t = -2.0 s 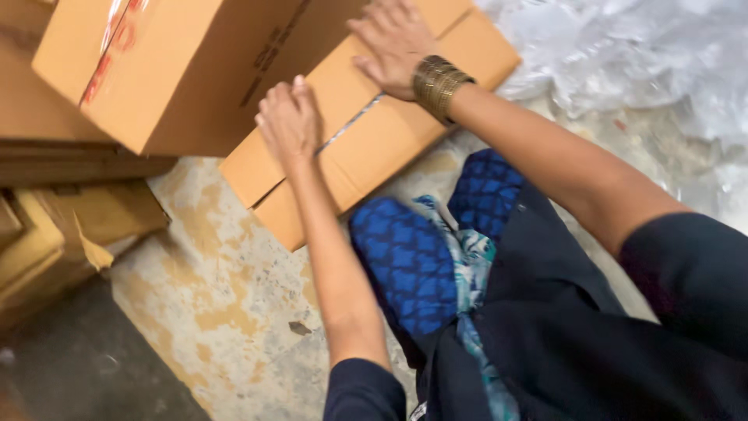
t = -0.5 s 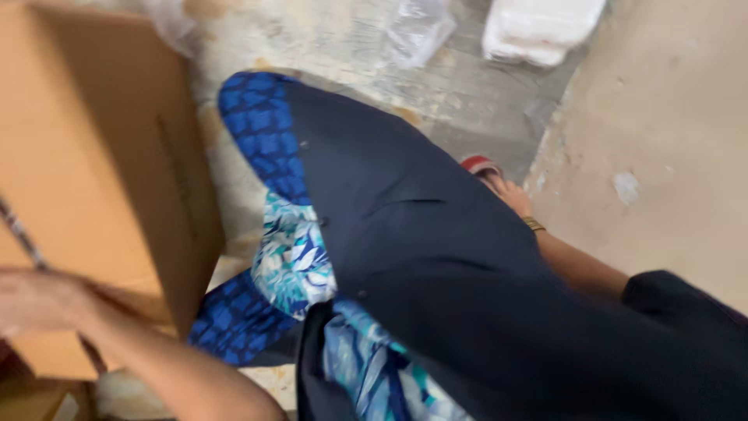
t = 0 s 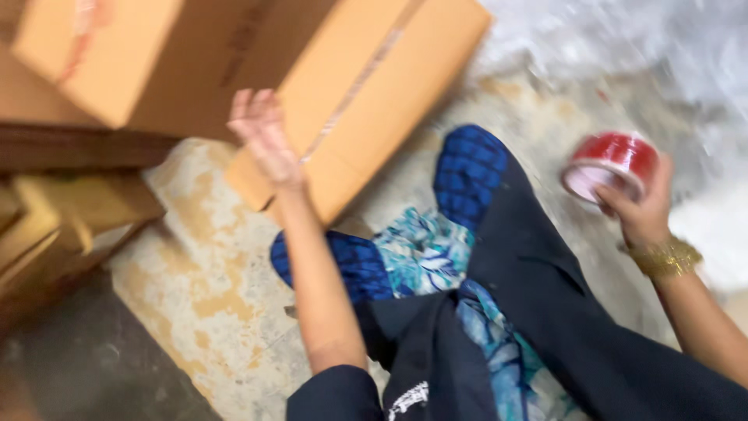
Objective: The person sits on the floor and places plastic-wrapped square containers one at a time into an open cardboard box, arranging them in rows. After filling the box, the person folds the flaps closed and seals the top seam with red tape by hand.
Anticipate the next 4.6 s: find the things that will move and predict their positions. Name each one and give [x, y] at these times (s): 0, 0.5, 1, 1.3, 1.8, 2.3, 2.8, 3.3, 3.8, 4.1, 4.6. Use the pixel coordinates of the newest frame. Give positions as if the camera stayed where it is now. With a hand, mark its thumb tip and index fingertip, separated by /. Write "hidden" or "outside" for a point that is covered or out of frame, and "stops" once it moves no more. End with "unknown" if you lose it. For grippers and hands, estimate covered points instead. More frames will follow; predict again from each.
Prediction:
cardboard carton: [356, 99] [356, 99] [356, 99] [356, 99] [356, 99] [356, 99] [356, 99] [356, 99] [356, 99] [356, 99] [338, 103]
red tape roll: [608, 167] [285, 87] [286, 120] [301, 125] [299, 136] [300, 145] [311, 134] [319, 119] [314, 113] [301, 129] [283, 139]
left hand: [233, 123]/[245, 89] [236, 135]/[239, 105] [251, 138]/[253, 134] [266, 146]/[274, 141] [260, 194]/[260, 193] [237, 234]/[238, 233] [243, 241]/[243, 241] [286, 194]/[287, 195] [287, 195]/[286, 196] [291, 220]/[295, 193] [224, 172]/[203, 174]
right hand: [595, 190]/[625, 164] [290, 94]/[284, 54] [297, 113]/[280, 73] [296, 111]/[293, 93] [301, 126]/[290, 105] [312, 136]/[294, 103] [306, 136]/[299, 97] [312, 122]/[305, 88] [314, 122]/[299, 86] [307, 126]/[289, 96] [298, 126]/[267, 108]

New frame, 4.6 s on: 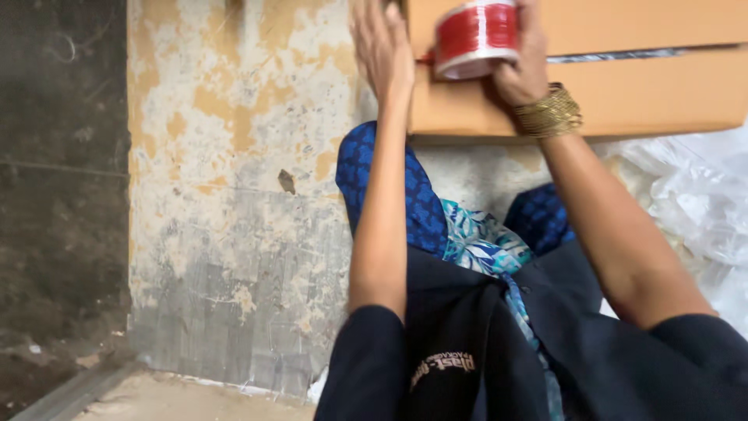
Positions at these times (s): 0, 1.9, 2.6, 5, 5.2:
cardboard carton: [579, 61] [513, 69] [455, 39] [520, 38] [492, 44]
red tape roll: [477, 39] [716, 80] [548, 77] [572, 130] [547, 122]
left hand: [393, 8]/outside [552, 11]/outside [516, 10]/outside [558, 99]/[560, 96] [518, 105]/[517, 95]
right hand: [500, 41]/outside [673, 91]/[728, 31] [538, 97]/[545, 39] [567, 137]/[564, 131] [545, 124]/[544, 119]

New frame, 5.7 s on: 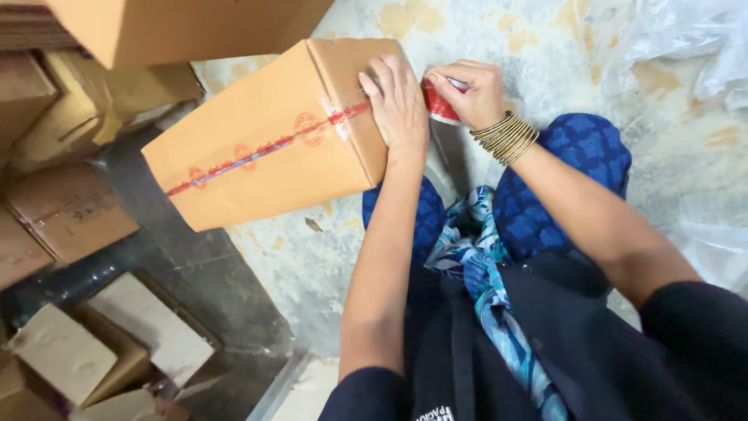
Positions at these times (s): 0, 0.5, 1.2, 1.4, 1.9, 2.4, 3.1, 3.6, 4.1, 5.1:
cardboard carton: [280, 138] [279, 134] [270, 136] [270, 136] [270, 136] [270, 136] [270, 136] [270, 136] [306, 100] [244, 199]
red tape roll: [444, 99] [549, 133] [583, 158] [564, 176] [454, 243] [452, 226] outside outside hidden hidden
left hand: [408, 87]/[393, 65] [408, 81]/[402, 39] [485, 118]/[481, 84] [535, 184]/[531, 147] [462, 235]/[457, 226] [449, 212]/[446, 200] [326, 225]/[295, 217] [210, 198]/[193, 199] [160, 153]/[161, 164] [213, 280]/[223, 281]
right hand: [438, 75]/[434, 72] [573, 117]/[568, 112] [614, 137]/[609, 129] [592, 163]/[592, 152] [481, 233]/[488, 209] [467, 226]/[464, 211] outside outside [407, 67]/[419, 3] [304, 243]/[294, 204]

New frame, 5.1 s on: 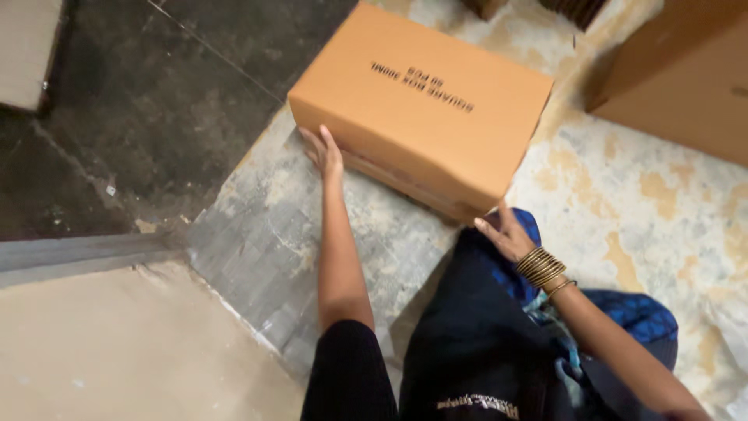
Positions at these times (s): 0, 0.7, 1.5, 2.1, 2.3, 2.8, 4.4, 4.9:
cardboard carton: [421, 111] [367, 30] hidden hidden hidden hidden hidden hidden
cardboard carton: [678, 76] [678, 76] [678, 76] outside outside [641, 229] [643, 175] [637, 163]
left hand: [323, 115]/[295, 118] [366, 180]/[314, 214] [372, 186]/[321, 218] [371, 186]/[341, 202] [398, 156]/[383, 153] [658, 90]/[616, 69] unknown
right hand: [478, 217]/[497, 184] [378, 56]/[376, 71] unknown

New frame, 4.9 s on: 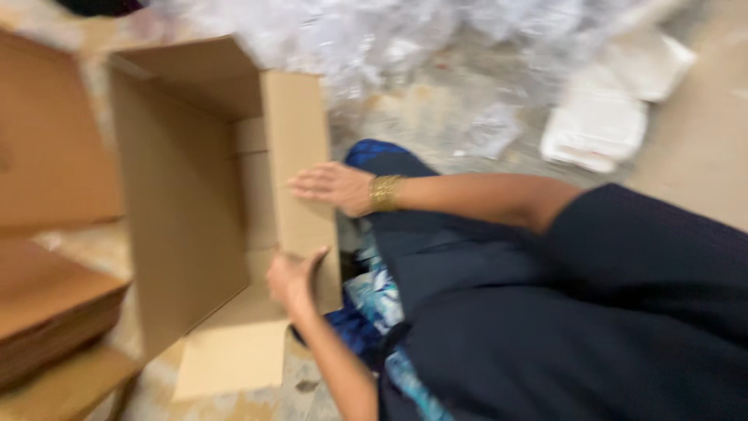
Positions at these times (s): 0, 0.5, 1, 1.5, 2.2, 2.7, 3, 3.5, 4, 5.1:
cardboard carton: [222, 210] [234, 212] [257, 221] [294, 175] [252, 145] [299, 79] stops
plastic-wrapped square container: hidden hidden hidden hidden [440, 29] [458, 46] [277, 167] hidden hidden hidden
plastic-wrapped square container: [491, 131] [491, 131] [491, 131] [491, 131] [491, 131] [491, 131] [491, 131] [448, 83] [278, 176] hidden
plastic-wrapped square container: hidden hidden hidden hidden hidden hidden [570, 53] [570, 53] [550, 78] [311, 162]
left hand: [326, 253]/[286, 263] [306, 256]/[297, 257] [281, 319]/[251, 355] [308, 293]/[308, 296] [357, 211]/[347, 226] [421, 140]/[352, 105] [272, 164]/[242, 173] [376, 126]/[333, 108] [278, 175]/[247, 192] [293, 156]/[255, 178]
right hand: [336, 199]/[283, 190] [253, 117]/[229, 27] [257, 117]/[274, 88] [350, 201]/[316, 187] [442, 56]/[442, 42] [439, 90]/outside [457, 154]/[480, 99] [452, 141]/[471, 63] [555, 74]/[593, 25] [488, 95]/[503, 65]

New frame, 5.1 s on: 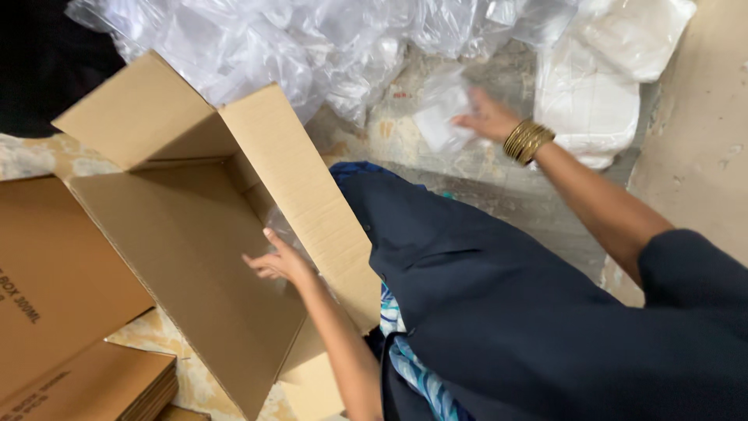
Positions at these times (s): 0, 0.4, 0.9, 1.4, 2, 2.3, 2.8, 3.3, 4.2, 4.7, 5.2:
plastic-wrapped square container: [444, 113] [244, 224] [278, 230] hidden hidden hidden hidden hidden hidden hidden hidden
plastic-wrapped square container: hidden [438, 8] [350, 166] [260, 236] [270, 219] hidden hidden hidden hidden hidden hidden
plastic-wrapped square container: hidden hidden hidden [499, 17] [393, 151] [243, 208] [261, 237] [258, 246] stops
plastic-wrapped square container: hidden hidden hidden hidden hidden hidden [395, 54] [400, 69] [308, 246] [335, 274] [329, 275]
left hand: [270, 230]/[241, 260] [270, 222]/[226, 230] [370, 185]/[298, 169] [242, 243]/[207, 275] [403, 180]/[343, 147] [262, 228]/[222, 234] [280, 239]/[235, 260] [294, 275]/[264, 281] [312, 294]/[310, 289] [331, 284]/[326, 267] [344, 262]/[331, 250]
right hand: [444, 123]/[455, 79] [388, 76]/[412, 22] [379, 186]/[365, 129] [466, 27]/outside [422, 144]/[419, 108] [409, 143]/[417, 87] [402, 57]/[404, 51] [403, 98]/[416, 49] [352, 251]/[306, 209] [364, 244]/[313, 199] [371, 308]/[345, 307]

